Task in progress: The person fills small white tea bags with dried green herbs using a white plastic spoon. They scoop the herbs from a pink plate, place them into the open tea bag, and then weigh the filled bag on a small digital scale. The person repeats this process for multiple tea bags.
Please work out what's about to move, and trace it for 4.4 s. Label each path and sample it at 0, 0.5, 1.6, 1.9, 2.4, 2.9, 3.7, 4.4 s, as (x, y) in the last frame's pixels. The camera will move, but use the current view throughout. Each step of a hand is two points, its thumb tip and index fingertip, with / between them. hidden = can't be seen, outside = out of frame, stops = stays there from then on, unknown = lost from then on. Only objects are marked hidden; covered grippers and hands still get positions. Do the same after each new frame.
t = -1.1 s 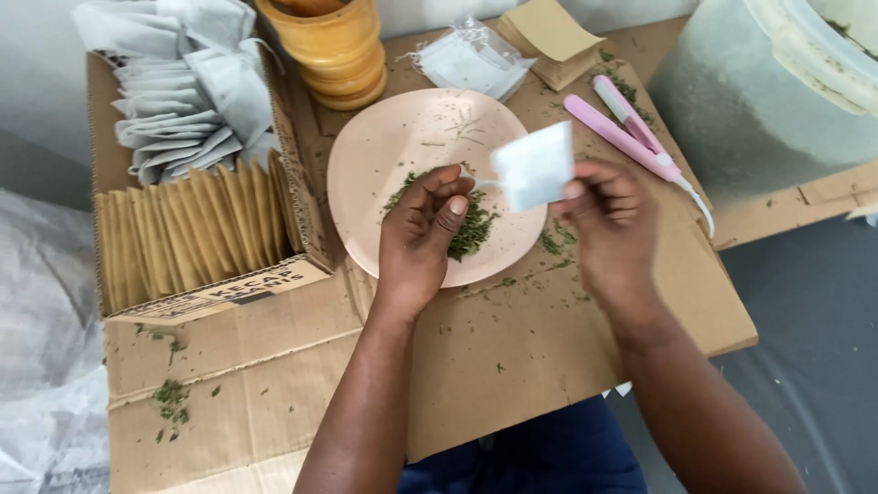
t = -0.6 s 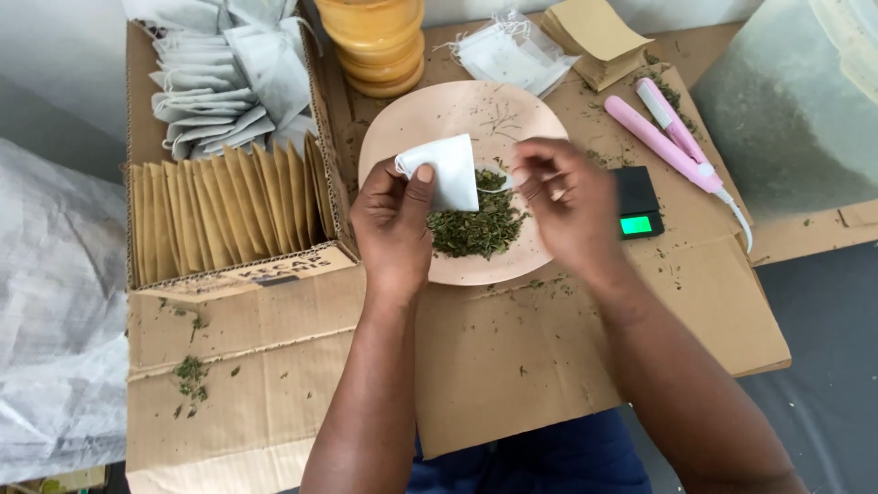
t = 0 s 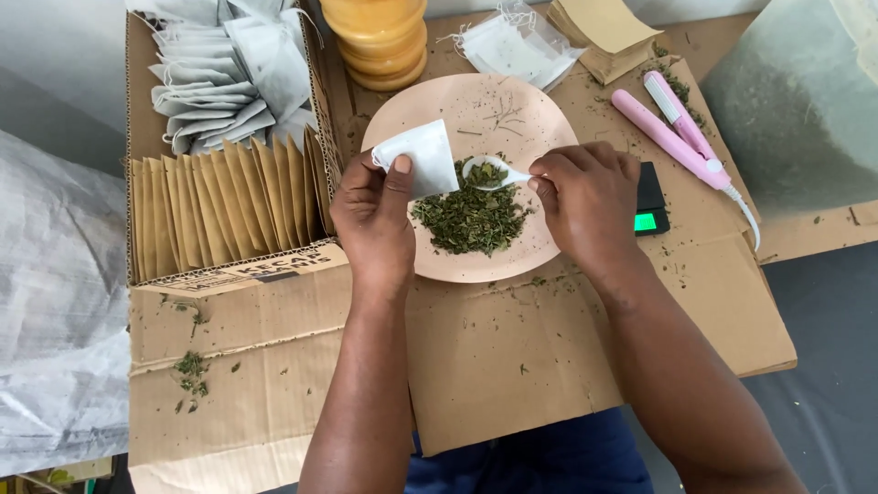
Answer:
white tea bag: (418, 161) (419, 159) (425, 163) (427, 162) (424, 165) (425, 167) (449, 179) (470, 200)
white plastic spoon: (510, 174) (542, 159) (547, 181) (545, 184) (538, 186) (537, 189) (543, 183) (541, 165)
left hand: (397, 161)/(396, 153) (398, 162)/(397, 155) (404, 162)/(402, 153) (406, 162)/(404, 152) (408, 161)/(406, 151) (407, 162)/(405, 150) (438, 171)/(440, 173) (460, 187)/(455, 193)
right hand: (539, 182)/(534, 172) (566, 163)/(563, 158) (580, 184)/(567, 178) (577, 185)/(565, 179) (566, 188)/(558, 185) (564, 191)/(554, 187) (568, 184)/(559, 179) (570, 160)/(563, 159)

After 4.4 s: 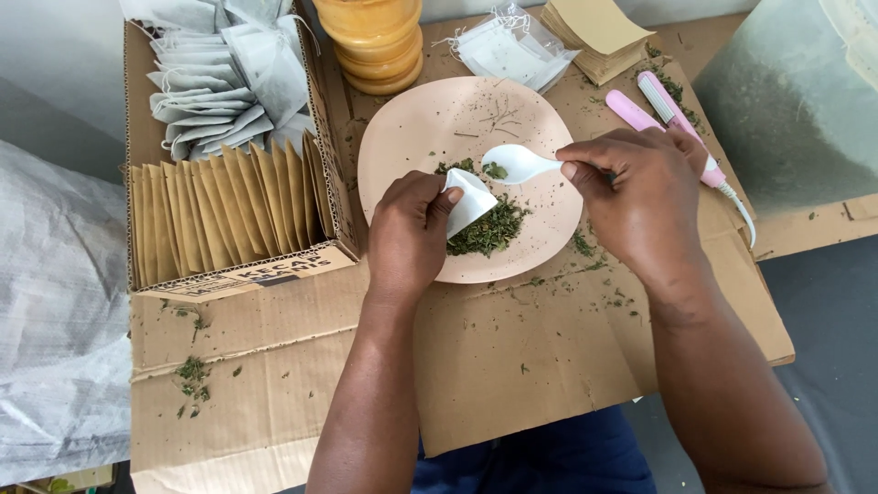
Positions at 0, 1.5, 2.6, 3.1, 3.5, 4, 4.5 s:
white tea bag: (466, 200) (471, 193) (444, 179) (444, 180) (475, 191) (501, 184) (502, 185)
white plastic spoon: (536, 165) (507, 158) (536, 156) (513, 183) hidden hidden hidden
left hand: (456, 188)/(451, 194) (454, 182)/(453, 206) (410, 173)/(425, 164) (427, 168)/(432, 163) (465, 182)/(468, 175) (478, 187)/(475, 157) (471, 180)/(471, 170)
right hand: (564, 159)/(557, 158) (560, 110)/(521, 143) (564, 163)/(555, 151) (535, 192)/(533, 176) (502, 200)/(502, 168) (522, 188)/(523, 172) (524, 186)/(522, 172)

